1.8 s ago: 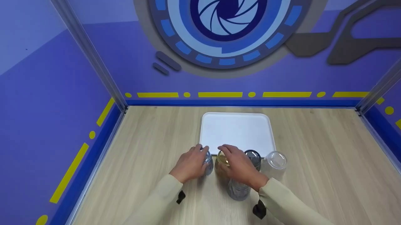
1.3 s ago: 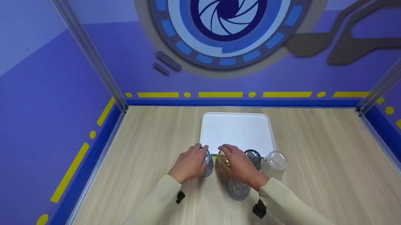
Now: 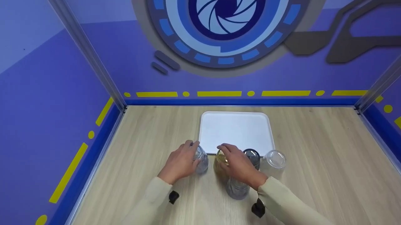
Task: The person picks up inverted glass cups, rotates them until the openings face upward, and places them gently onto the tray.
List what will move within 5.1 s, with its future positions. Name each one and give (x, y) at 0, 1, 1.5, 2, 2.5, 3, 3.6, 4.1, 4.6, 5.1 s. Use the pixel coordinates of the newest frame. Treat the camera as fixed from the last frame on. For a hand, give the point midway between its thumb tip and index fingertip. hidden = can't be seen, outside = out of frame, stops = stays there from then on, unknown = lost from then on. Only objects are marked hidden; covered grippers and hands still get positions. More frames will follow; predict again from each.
blue glass cup: (200, 160) (198, 155) (197, 152) (198, 150) (199, 150) (202, 149) (204, 150) stops
left hand: (202, 152) (197, 148) (197, 146) (196, 145) (198, 145) (200, 145) stops

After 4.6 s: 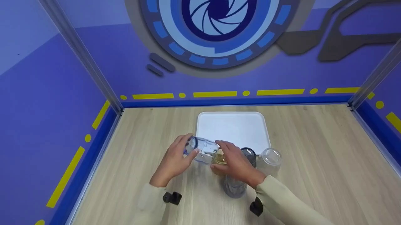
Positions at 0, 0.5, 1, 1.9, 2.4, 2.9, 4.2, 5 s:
right hand: (215, 156) (216, 155) (217, 154) (218, 152) (218, 150) stops

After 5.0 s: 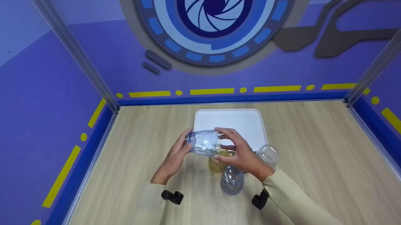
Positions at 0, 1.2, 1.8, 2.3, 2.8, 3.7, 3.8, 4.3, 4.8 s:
blue glass cup: (202, 142) (204, 142) (206, 142) (208, 142) (210, 142) (211, 142) (211, 142) (209, 141) (207, 138)
left hand: (194, 138) (207, 146) (213, 145) (216, 145) (218, 144) (217, 143) (216, 143) (214, 141) (211, 140)

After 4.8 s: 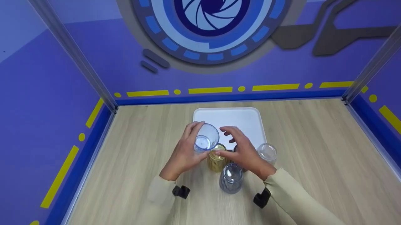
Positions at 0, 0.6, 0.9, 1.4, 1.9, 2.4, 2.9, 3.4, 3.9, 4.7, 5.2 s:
right hand: (219, 142) (220, 145) (219, 146) (218, 147) (218, 148) (217, 149) (216, 151) stops

